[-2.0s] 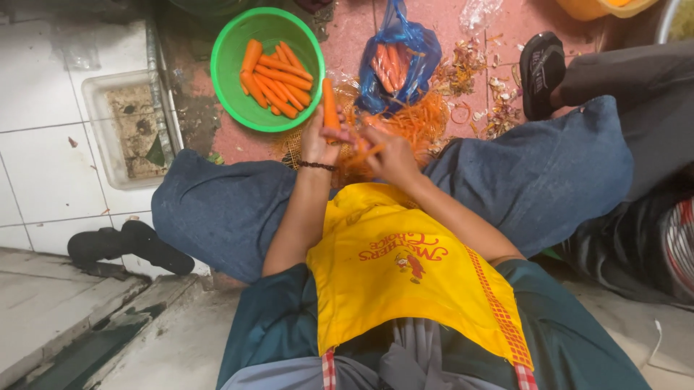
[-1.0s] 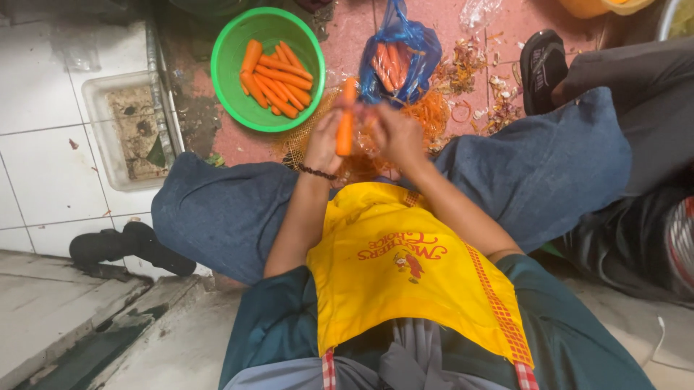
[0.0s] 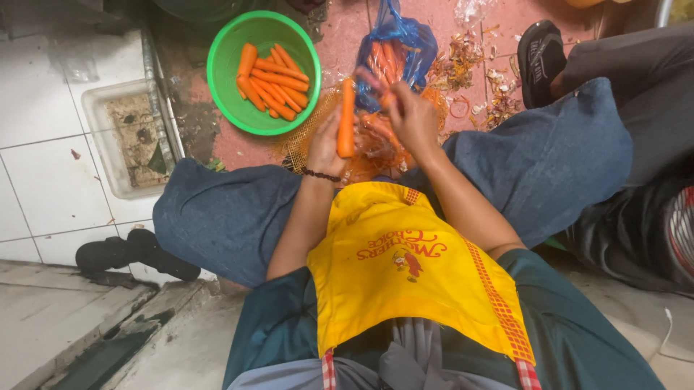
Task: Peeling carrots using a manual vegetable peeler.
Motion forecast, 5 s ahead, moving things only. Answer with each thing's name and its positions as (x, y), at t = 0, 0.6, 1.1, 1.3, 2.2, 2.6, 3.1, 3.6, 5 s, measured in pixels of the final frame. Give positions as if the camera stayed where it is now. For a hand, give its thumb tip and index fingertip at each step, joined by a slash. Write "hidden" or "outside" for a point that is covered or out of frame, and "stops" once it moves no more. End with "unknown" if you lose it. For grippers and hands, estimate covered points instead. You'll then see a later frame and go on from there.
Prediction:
pink vegetable peeler: (375, 85) (387, 76) (341, 133) (385, 79) (368, 98) (366, 103) (377, 97) (398, 85) (367, 113)
straight carrot: (347, 117) (357, 124) (328, 109) (355, 123) (345, 120) (348, 119) (350, 124) (338, 128) (269, 82)
left hand: (337, 111)/(347, 101) (346, 116)/(357, 104) (315, 108)/(328, 102) (342, 116)/(356, 105) (339, 115)/(348, 100) (338, 112)/(345, 98) (338, 116)/(349, 106) (333, 141)/(329, 131) (354, 140)/(359, 140)
right hand: (385, 99)/(388, 92) (391, 93)/(395, 88) (360, 139)/(357, 131) (390, 98)/(393, 93) (386, 104)/(387, 98) (385, 109)/(384, 102) (383, 110)/(385, 103) (408, 98)/(411, 86) (364, 132)/(361, 128)

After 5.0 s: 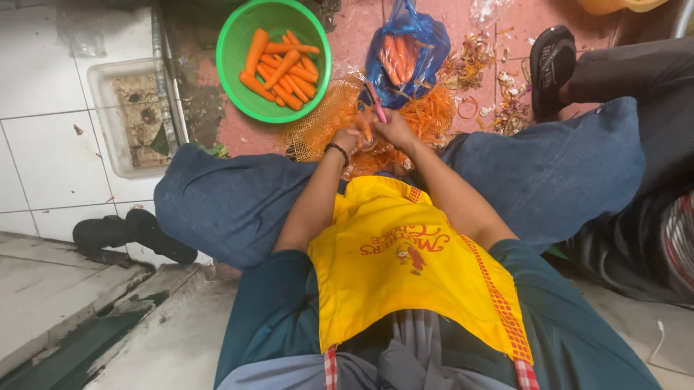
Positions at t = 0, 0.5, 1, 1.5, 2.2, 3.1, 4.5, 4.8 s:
pink vegetable peeler: (376, 105) (367, 111) (357, 109) (357, 113) (395, 90) (416, 85) (352, 118) (370, 97)
curved pointed carrot: hidden hidden (351, 119) (347, 119) (383, 98) (375, 93) (338, 91) (351, 97)
left hand: (361, 132)/(365, 133) (355, 127)/(361, 121) (361, 119)/(358, 111) (357, 123)/(340, 103) (370, 125)/(360, 100) (383, 114)/(374, 93) (328, 90)/(341, 92) (343, 93)/(353, 94)
right hand: (371, 124)/(369, 120) (364, 128)/(370, 120) (366, 124)/(368, 116) (371, 128)/(371, 121) (377, 101)/(378, 98) (395, 97)/(392, 96) (362, 130)/(361, 116) (374, 116)/(375, 102)

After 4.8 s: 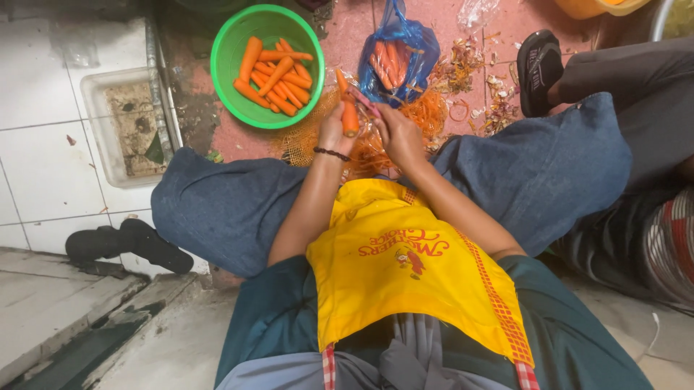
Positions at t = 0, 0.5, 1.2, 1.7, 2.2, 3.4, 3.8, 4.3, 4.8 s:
pink vegetable peeler: (367, 104) (353, 116) (355, 120) (359, 106) (352, 121) (353, 119) (392, 81) (356, 113) (363, 107)
curved pointed carrot: (347, 104) (344, 97) (337, 103) (348, 107) (333, 104) (339, 107) (364, 114) (343, 105) (342, 106)
left hand: (339, 100)/(349, 101) (336, 97)/(343, 86) (326, 101)/(341, 97) (341, 104)/(352, 105) (322, 101)/(335, 95) (329, 101)/(336, 92) (354, 109)/(367, 98) (334, 100)/(338, 82) (330, 97)/(348, 98)
right hand: (372, 122)/(371, 108) (367, 126)/(367, 117) (366, 125)/(368, 120) (372, 115)/(372, 109) (367, 129)/(366, 121) (366, 126)/(365, 118) (399, 97)/(399, 91) (372, 123)/(368, 115) (378, 117)/(377, 111)

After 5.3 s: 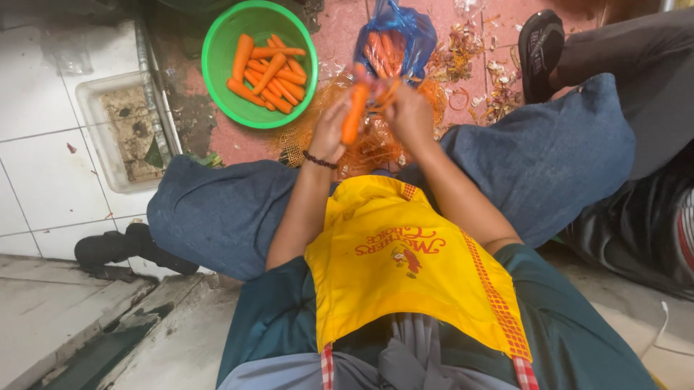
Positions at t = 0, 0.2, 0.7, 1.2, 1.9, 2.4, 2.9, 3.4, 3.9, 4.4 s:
pink vegetable peeler: (371, 82) (388, 67) (349, 111) (354, 105) (388, 70) (357, 100) (343, 119) (393, 61) (338, 125) (382, 71)
curved pointed carrot: (356, 107) (367, 109) (334, 97) (334, 94) (351, 100) (340, 100) (323, 93) (356, 105) (318, 91) (341, 98)
left hand: (347, 103)/(357, 89) (354, 104)/(369, 91) (323, 91)/(333, 83) (318, 89)/(335, 80) (337, 96)/(353, 85) (330, 95)/(341, 84) (308, 91)/(320, 77) (344, 99)/(359, 86) (305, 93)/(314, 78) (326, 94)/(341, 83)
right hand: (385, 99)/(380, 87) (397, 82)/(397, 78) (366, 119)/(362, 109) (373, 113)/(370, 108) (397, 87)/(397, 81) (368, 110)/(366, 103) (359, 127)/(357, 120) (399, 74)/(400, 68) (360, 134)/(361, 124) (394, 91)/(395, 83)

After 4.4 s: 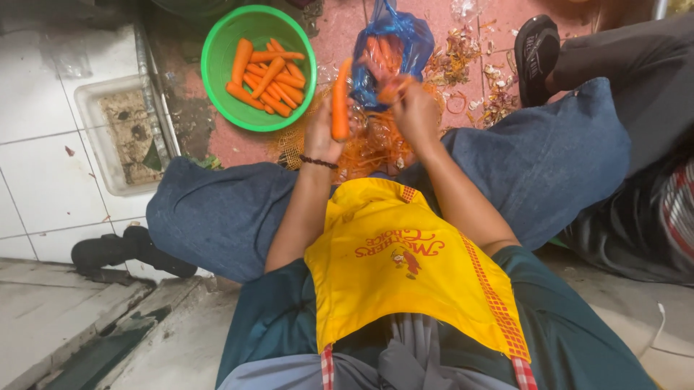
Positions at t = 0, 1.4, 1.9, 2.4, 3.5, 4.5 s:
pink vegetable peeler: (381, 74) (360, 96) (342, 124) (395, 63) (387, 116) (378, 113)
curved pointed carrot: (339, 101) (343, 103) (325, 93) (360, 115) (247, 91) (247, 91)
left hand: (326, 96)/(341, 85) (332, 99)/(343, 97) (313, 96)/(322, 86) (349, 111)/(366, 104) (325, 120)/(325, 124) (330, 134)/(320, 130)
right hand: (393, 93)/(394, 86) (372, 108)/(370, 98) (354, 127)/(356, 121) (402, 75)/(405, 68) (394, 127)/(402, 122) (384, 125)/(390, 119)

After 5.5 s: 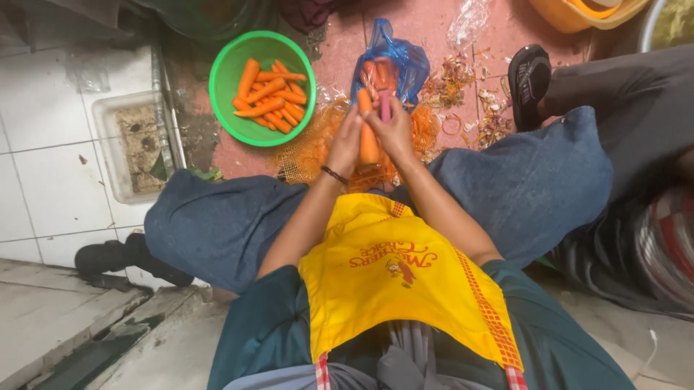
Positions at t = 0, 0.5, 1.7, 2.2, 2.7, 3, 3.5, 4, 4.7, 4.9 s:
pink vegetable peeler: (384, 102) (339, 127) (334, 129) (377, 89) (327, 132) (355, 100) (327, 134) (383, 79) (380, 80) (355, 111)
thick blunt carrot: (368, 128) (319, 115) (319, 107) (352, 126) (312, 110) (343, 120) (310, 107) (349, 119) (347, 119) (320, 109)
left hand: (357, 119)/(358, 108) (311, 105)/(321, 108) (309, 104)/(320, 101) (341, 122)/(356, 114) (300, 107)/(315, 104) (329, 114)/(341, 107) (299, 105)/(314, 103) (336, 115)/(350, 102) (332, 112)/(346, 102) (309, 107)/(324, 97)
right hand: (364, 114)/(372, 103) (351, 140)/(350, 129) (344, 141)/(344, 128) (377, 97)/(378, 90) (337, 141)/(338, 130) (363, 112)/(363, 103) (336, 143)/(337, 131) (383, 95)/(387, 88) (383, 92)/(387, 89) (359, 115)/(362, 108)

